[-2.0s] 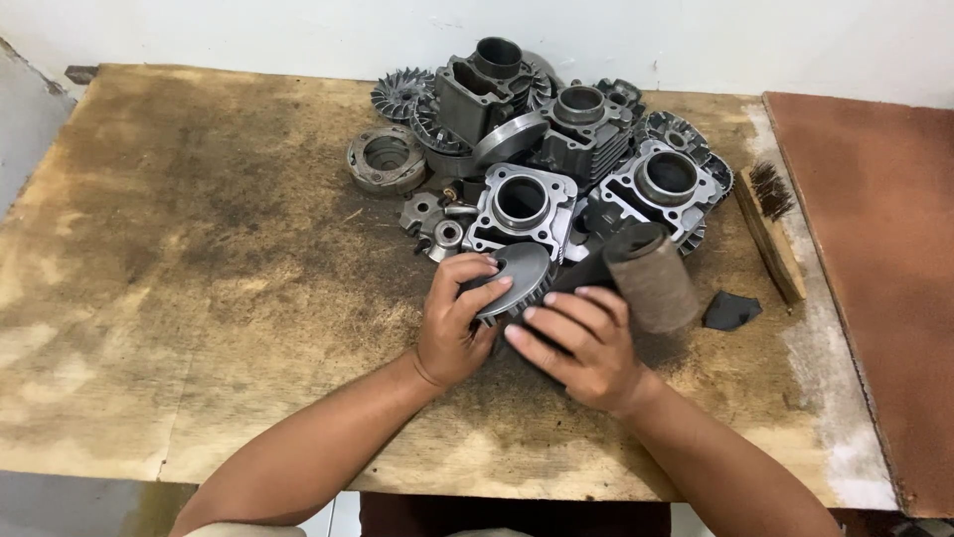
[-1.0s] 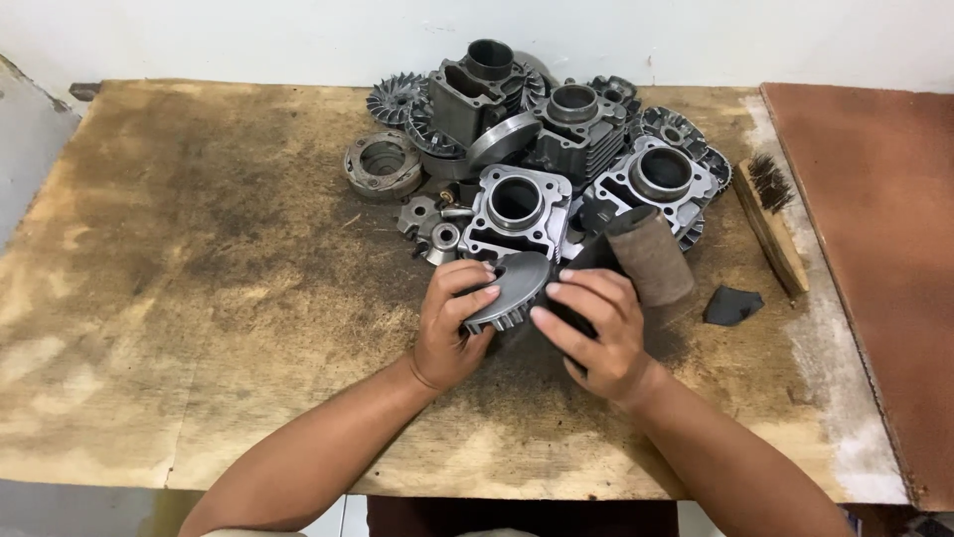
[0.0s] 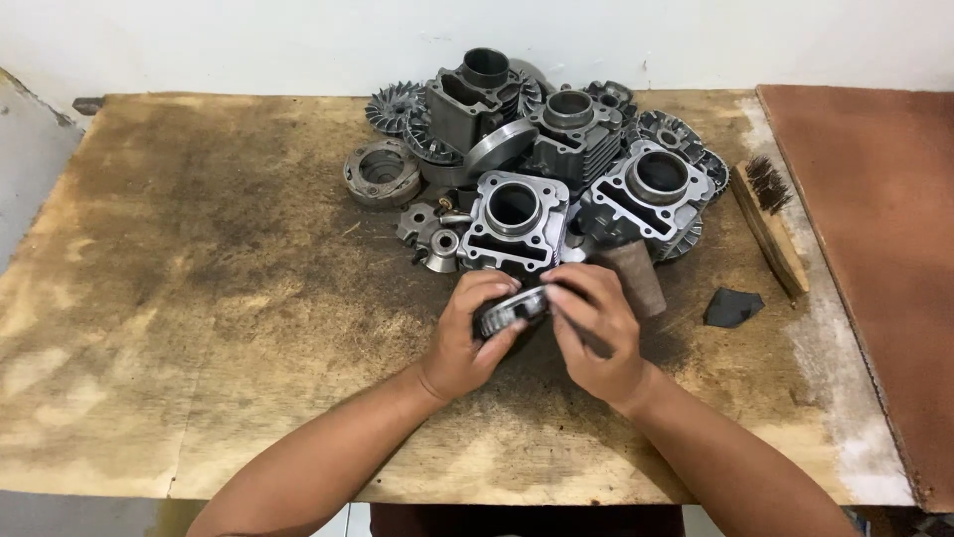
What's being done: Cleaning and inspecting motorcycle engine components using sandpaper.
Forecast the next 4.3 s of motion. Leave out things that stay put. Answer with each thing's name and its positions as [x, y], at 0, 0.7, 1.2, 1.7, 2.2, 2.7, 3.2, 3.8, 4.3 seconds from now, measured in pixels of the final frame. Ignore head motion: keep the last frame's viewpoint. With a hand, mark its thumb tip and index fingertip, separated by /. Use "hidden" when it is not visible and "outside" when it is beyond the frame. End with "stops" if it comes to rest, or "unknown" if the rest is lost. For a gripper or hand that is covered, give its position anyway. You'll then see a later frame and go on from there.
roll of brown-backed black sandpaper: [632, 280] [635, 275] [635, 280] [647, 268] [629, 276] [651, 273] [642, 274] [638, 276] [647, 272]
left hand: [523, 317]/[507, 287] [502, 312]/[481, 286] [518, 337]/[472, 310] [523, 334]/[524, 292] [506, 318]/[512, 281] [512, 322]/[514, 287] [511, 319]/[511, 283] [499, 313]/[498, 285] [507, 316]/[499, 294]
right hand: [550, 301]/[545, 290] [569, 282]/[556, 262] [561, 291]/[565, 275] [567, 300]/[543, 295] [537, 326]/[511, 319] [548, 344]/[517, 322] [547, 348]/[515, 328] [540, 347]/[511, 338] [557, 336]/[519, 321]

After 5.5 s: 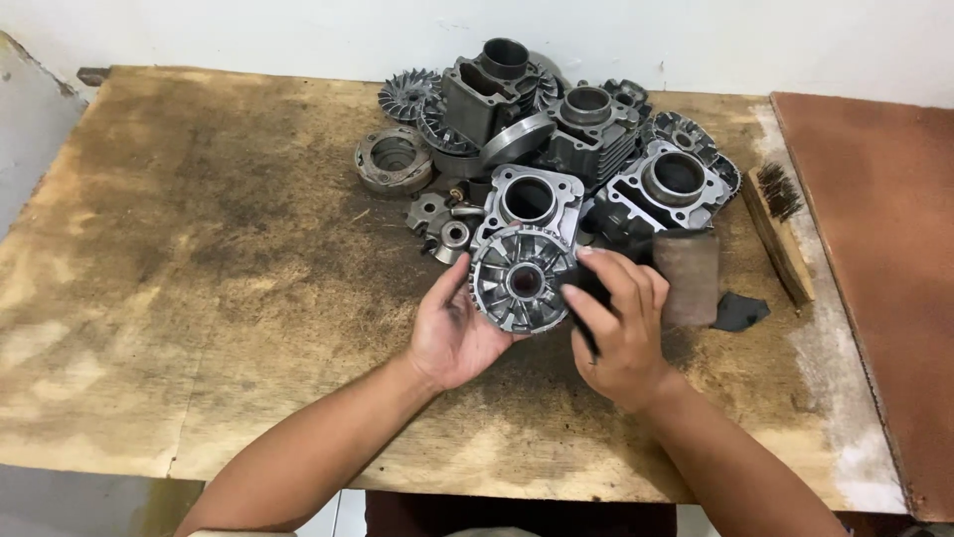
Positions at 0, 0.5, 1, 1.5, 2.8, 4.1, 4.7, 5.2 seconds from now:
round silver variator pulley: [523, 280] [514, 292] [501, 302] [499, 312] [481, 281] [487, 277] stops
roll of brown-backed black sandpaper: [680, 279] [671, 291] [636, 283] [622, 272] [599, 215] [614, 252] [612, 237] [615, 229]
left hand: [463, 251]/[514, 244] [473, 257]/[532, 259] [474, 270]/[531, 271] [481, 264]/[535, 283] [463, 241]/[514, 265] [453, 270]/[506, 211] [450, 276]/[504, 211] [444, 273]/[498, 210]
right hand: [579, 303]/[561, 285] [548, 310]/[529, 274] [541, 352]/[500, 317] [542, 351]/[500, 335] [535, 294]/[484, 278] [537, 285]/[507, 254] [556, 296]/[497, 262] [549, 287]/[507, 256]

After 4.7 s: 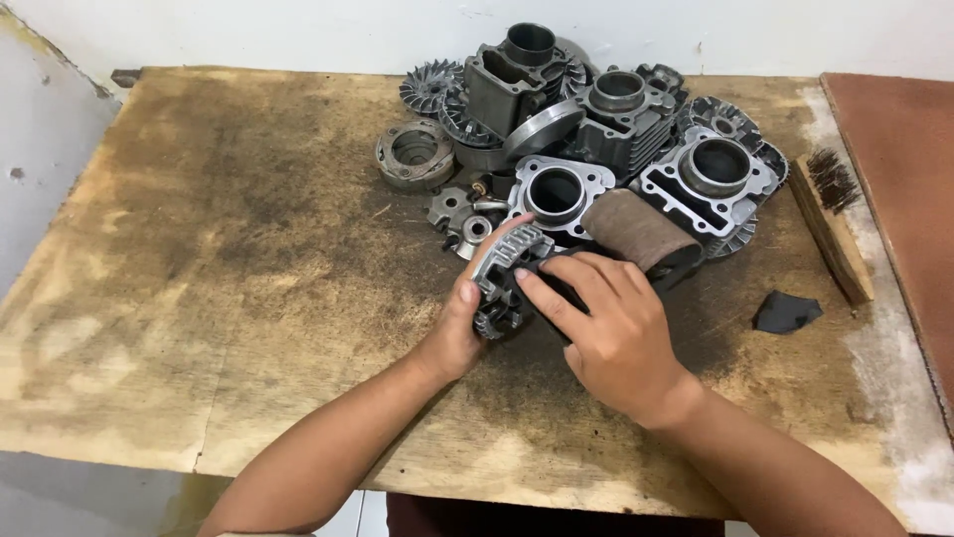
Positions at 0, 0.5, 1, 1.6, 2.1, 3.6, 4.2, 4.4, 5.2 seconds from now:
roll of brown-backed black sandpaper: [639, 237] [644, 229] [641, 221] [634, 200] [646, 182] [646, 249] [643, 257] [638, 265] [612, 205]
left hand: [464, 281]/[522, 211] [458, 278]/[516, 210] [466, 280]/[524, 215] [450, 267]/[525, 224] [430, 241]/[501, 213] [473, 275]/[520, 212] [471, 289]/[519, 214] [473, 293]/[517, 213] [432, 230]/[500, 211]
right hand: [578, 301]/[515, 265] [572, 292]/[526, 259] [581, 285]/[529, 263] [587, 274]/[528, 263] [595, 254]/[545, 248] [567, 283]/[537, 259] [569, 290]/[542, 269] [559, 295]/[535, 268] [558, 309]/[513, 285]

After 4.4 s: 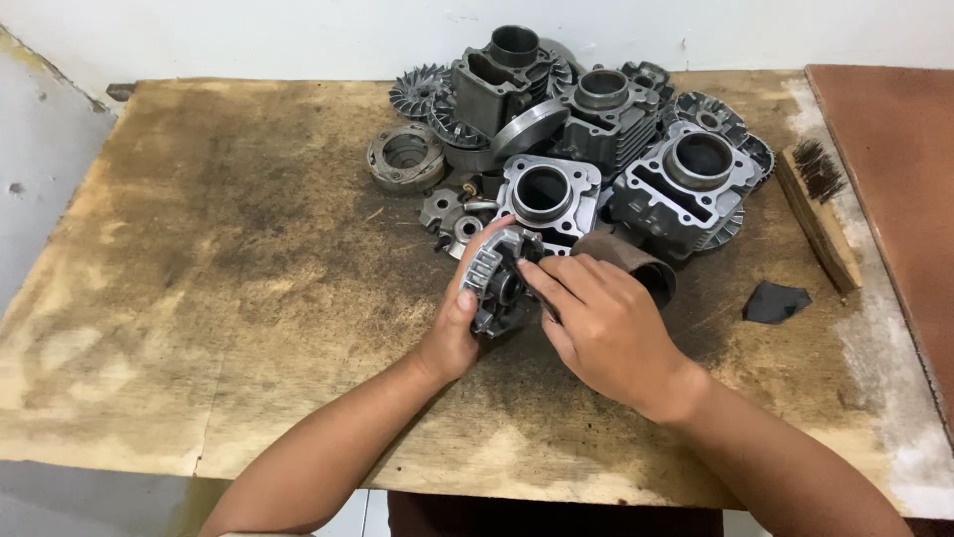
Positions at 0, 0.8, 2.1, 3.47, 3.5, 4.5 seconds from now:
round silver variator pulley: [501, 280] [492, 271] [487, 287] [498, 291] [497, 290] [514, 309]
roll of brown-backed black sandpaper: [626, 260] [597, 201] [558, 217] [583, 207] [576, 210] [603, 210]
left hand: [461, 291]/[505, 211] [421, 230]/[489, 210] [428, 237]/[510, 229] [469, 250]/[534, 238] [470, 250]/[533, 237] [533, 364]/[515, 228]
right hand: [548, 292]/[524, 265] [546, 305]/[502, 283] [542, 345]/[500, 310] [546, 324]/[502, 295] [545, 330]/[500, 301] [564, 286]/[530, 266]

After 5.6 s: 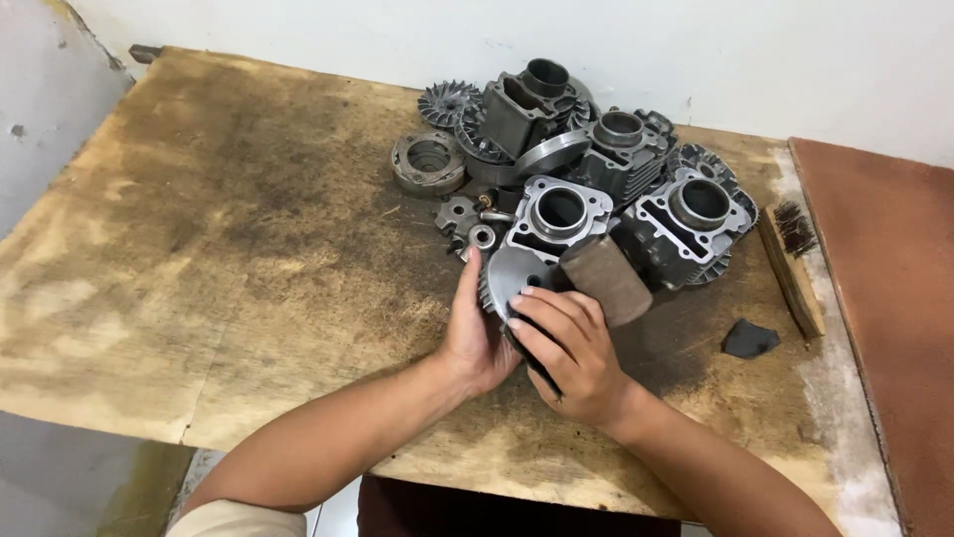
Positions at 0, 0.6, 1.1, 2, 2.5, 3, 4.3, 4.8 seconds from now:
round silver variator pulley: [517, 280] [500, 317] [499, 326] [500, 336] [506, 318] [505, 315] [505, 284] [506, 287]
roll of brown-backed black sandpaper: [601, 280] [557, 267] [588, 287] [630, 317] [629, 304] [615, 288] [604, 291] [611, 277]
left hand: [464, 249]/[528, 256] [503, 268]/[532, 302] [504, 262]/[545, 300] [497, 279]/[538, 303] [494, 275]/[533, 294] [490, 262]/[527, 284] [472, 225]/[526, 238] [476, 225]/[528, 234]
right hand: [522, 340]/[503, 319] [532, 371]/[496, 352] [523, 354]/[493, 318] [512, 373]/[491, 343] [528, 349]/[503, 321] [541, 354]/[509, 330] [537, 340]/[508, 327] [548, 370]/[506, 350]

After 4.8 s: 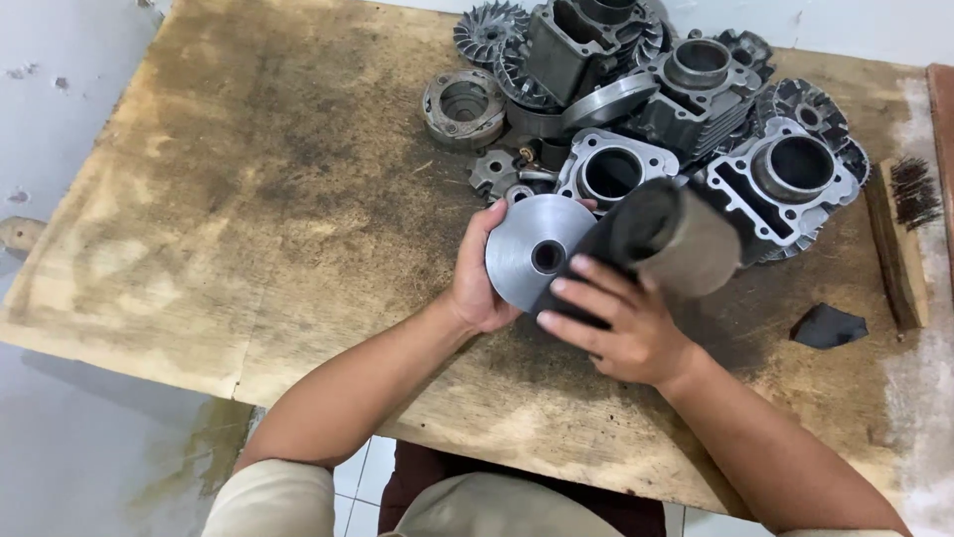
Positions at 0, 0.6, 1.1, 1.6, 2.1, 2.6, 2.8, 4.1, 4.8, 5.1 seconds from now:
round silver variator pulley: [541, 254] [536, 281] [528, 286] [541, 292] [544, 290] [548, 292] [548, 296] [547, 274] [555, 258] [560, 283]
roll of brown-backed black sandpaper: [669, 242] [670, 249] [650, 268] [686, 238] [666, 270] [708, 274] [703, 277] [726, 294] [680, 310] [713, 309]
left hand: [508, 182]/[571, 189] [518, 211]/[557, 235] [526, 216]/[558, 237] [530, 236]/[585, 237] [533, 237]/[593, 243] [540, 239]/[601, 246] [550, 243]/[603, 247] [516, 214]/[588, 214] [511, 207]/[574, 203] [543, 252]/[602, 230]
right hand: [585, 343]/[540, 317] [592, 347]/[555, 323] [583, 342]/[543, 320] [572, 315]/[553, 286] [565, 340]/[533, 310] [569, 329]/[543, 294] [565, 326]/[541, 292] [578, 305]/[566, 264] [545, 341]/[520, 310] [558, 326]/[546, 287]

